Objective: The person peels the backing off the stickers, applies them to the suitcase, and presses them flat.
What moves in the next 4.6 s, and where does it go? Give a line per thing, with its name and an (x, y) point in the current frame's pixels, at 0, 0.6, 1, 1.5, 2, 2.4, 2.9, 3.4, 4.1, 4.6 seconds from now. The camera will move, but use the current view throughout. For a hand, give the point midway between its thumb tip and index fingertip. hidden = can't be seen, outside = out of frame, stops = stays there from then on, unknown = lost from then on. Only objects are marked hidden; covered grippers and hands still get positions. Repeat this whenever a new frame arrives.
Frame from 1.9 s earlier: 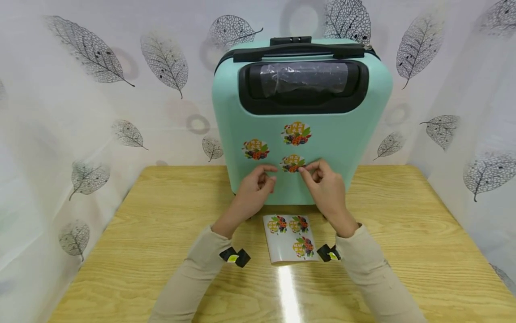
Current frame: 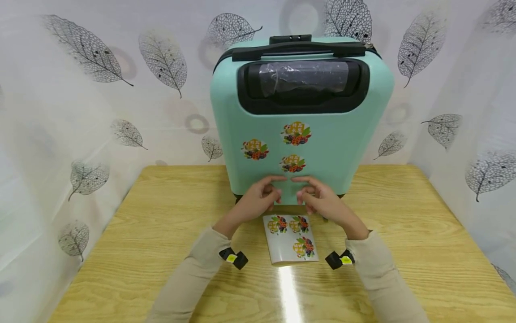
white sticker backing sheet: (290, 239) (290, 239) (290, 239) (297, 240) (301, 242) (302, 242) (304, 243) (303, 244) stops
colorful fruit sticker: (277, 224) (277, 224) (277, 224) (283, 227) (286, 228) (288, 228) (290, 230) hidden hidden hidden
left hand: (284, 185) (264, 216) (264, 220) (270, 224) (277, 225) (280, 226) (282, 228) stops
right hand: (295, 187) (289, 214) (282, 222) (279, 226) (280, 230) stops

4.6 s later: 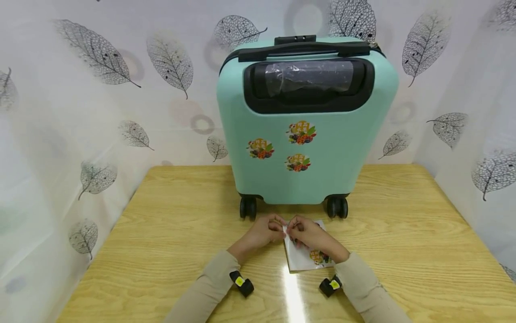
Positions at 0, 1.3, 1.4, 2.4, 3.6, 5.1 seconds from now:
colorful fruit sticker: hidden (295, 230) (295, 230) (301, 230) (314, 226) (301, 213)
left hand: (286, 230) (286, 233) (284, 232) (284, 232) (278, 226) (301, 224)
right hand: (288, 230) (294, 229) (293, 228) (305, 227) (325, 225) (312, 217)

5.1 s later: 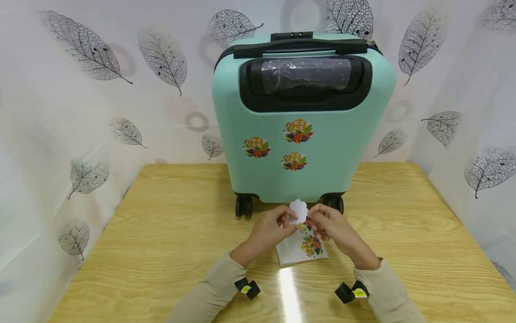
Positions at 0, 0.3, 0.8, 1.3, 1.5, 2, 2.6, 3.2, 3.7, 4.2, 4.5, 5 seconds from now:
colorful fruit sticker: (298, 212) (297, 209) (297, 208) (300, 211) (298, 209) (296, 207) (298, 208) (291, 206) (277, 194) (265, 188) (264, 183) (268, 181)
left hand: (297, 224) (293, 221) (295, 221) (292, 217) (288, 213) (285, 209) (287, 210) (279, 208) (265, 198) (252, 193) (253, 190) (256, 189)
right hand: (308, 216) (308, 214) (306, 213) (307, 213) (307, 210) (310, 210) (309, 211) (301, 207) (287, 197) (276, 194) (274, 190) (279, 189)

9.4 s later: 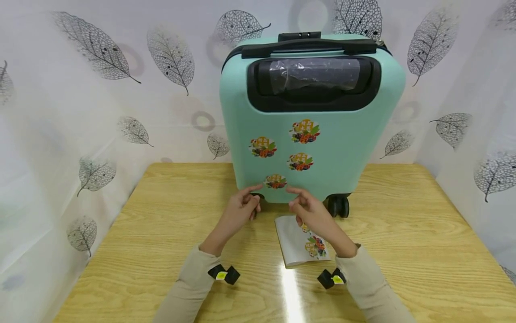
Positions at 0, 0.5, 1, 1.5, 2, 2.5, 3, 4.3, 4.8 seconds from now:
left hand: (261, 190) (276, 183) (270, 186) (269, 193) (272, 199) (274, 209) (278, 221) (292, 228) (291, 225)
right hand: (287, 195) (279, 185) (279, 188) (280, 192) (284, 198) (303, 213) (312, 223) (304, 229) (302, 228)

